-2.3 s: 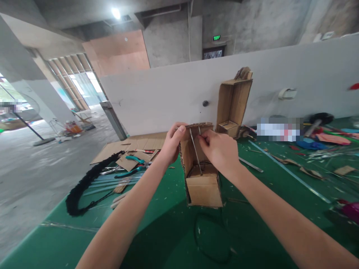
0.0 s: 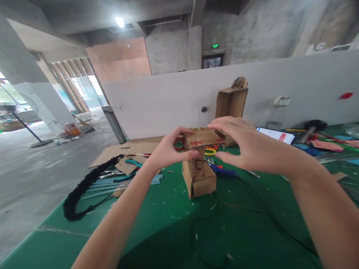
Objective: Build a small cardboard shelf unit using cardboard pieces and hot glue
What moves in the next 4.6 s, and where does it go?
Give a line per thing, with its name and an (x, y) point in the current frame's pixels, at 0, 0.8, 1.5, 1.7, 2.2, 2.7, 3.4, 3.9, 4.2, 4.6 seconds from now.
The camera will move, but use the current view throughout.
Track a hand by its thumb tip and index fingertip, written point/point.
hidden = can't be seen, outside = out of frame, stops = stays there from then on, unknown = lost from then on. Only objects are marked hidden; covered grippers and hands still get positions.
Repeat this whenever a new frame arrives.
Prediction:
small cardboard shelf box with red print: (200, 163) (190, 161) (188, 162) stops
left hand: (199, 152)/(193, 136) (183, 142)/(185, 138) (176, 141)/(184, 136) (176, 144)/(181, 138) (173, 141)/(176, 139) (179, 148)/(177, 140) (179, 146)/(177, 140) (182, 149)/(177, 136) stops
right hand: (216, 153)/(207, 132) (202, 146)/(200, 148) (204, 140)/(200, 142) (204, 140)/(198, 141) stops

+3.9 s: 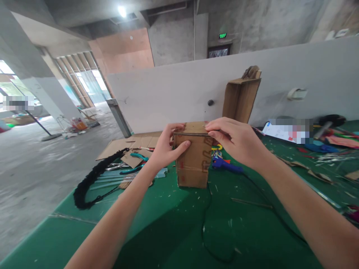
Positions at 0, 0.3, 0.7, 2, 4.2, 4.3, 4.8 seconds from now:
blue hot glue gun: (225, 165) (225, 165) (225, 165) (225, 165) hidden (269, 153) (207, 162)
left hand: (190, 142)/(184, 129) (189, 143)/(183, 128) (189, 143)/(183, 131) (174, 133)/(181, 127) (174, 129)/(181, 127) stops

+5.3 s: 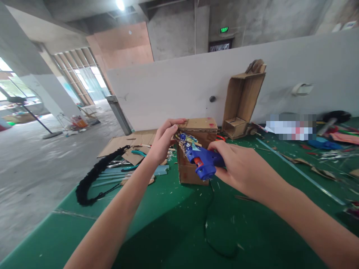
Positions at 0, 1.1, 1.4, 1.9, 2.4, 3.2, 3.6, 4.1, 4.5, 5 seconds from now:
blue hot glue gun: (200, 157) (200, 158) (200, 159) (203, 159) (210, 161) (224, 164) (229, 168) (234, 166) (240, 169) (223, 165)
right hand: (213, 163)/(210, 156) (216, 166)/(209, 149) (215, 167)/(209, 155) (218, 168)/(216, 160) (227, 169)/(223, 162) (241, 173)/(236, 171) (245, 175)/(238, 171) (252, 176)/(247, 173) (255, 177)/(253, 176) (244, 174)/(238, 169)

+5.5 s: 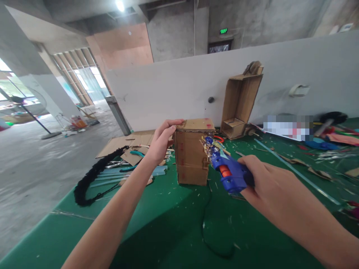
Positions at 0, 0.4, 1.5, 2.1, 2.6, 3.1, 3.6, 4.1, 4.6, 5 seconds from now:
small cardboard shelf box with red print: (193, 152) (193, 153) (194, 153) (193, 153) (192, 153) (192, 153) (193, 153) (192, 153) (189, 158) (190, 161)
blue hot glue gun: (226, 167) (215, 167) (192, 160) (198, 161) (226, 171) (235, 161) (233, 173) stops
left hand: (175, 127)/(182, 124) (175, 126)/(181, 124) (176, 128)/(183, 124) (173, 125)/(182, 123) (175, 121)/(181, 126) (178, 124)/(181, 127) (174, 121)/(181, 127) (169, 128)/(179, 127) (177, 136)/(182, 126) (183, 137)/(186, 128)
right hand: (244, 175)/(239, 173) (230, 175)/(230, 173) (209, 170)/(206, 161) (214, 172)/(207, 156) (245, 172)/(234, 155) (243, 168)/(241, 152) (231, 164)/(229, 146) (201, 141)/(194, 130) (204, 137)/(197, 127) (207, 137)/(200, 127)

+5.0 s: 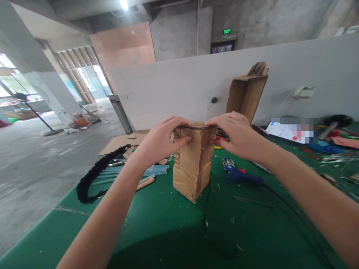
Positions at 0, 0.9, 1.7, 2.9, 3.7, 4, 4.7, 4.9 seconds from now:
small cardboard shelf box with red print: (194, 161) (198, 156) (197, 151) (200, 153) (199, 177) (199, 175) (202, 169) (198, 157)
left hand: (187, 137)/(191, 128) (194, 145)/(199, 132) (181, 137)/(190, 126) (196, 158)/(193, 125) (175, 148)/(187, 133) (177, 147)/(190, 137) (182, 148)/(185, 128) (186, 154)/(183, 124)
right hand: (211, 138)/(205, 127) (210, 144)/(204, 131) (206, 162)/(212, 135) (202, 168)/(203, 157) (199, 142)/(205, 151) (201, 143)/(205, 151) (192, 141)/(196, 151) (195, 143)/(192, 148)

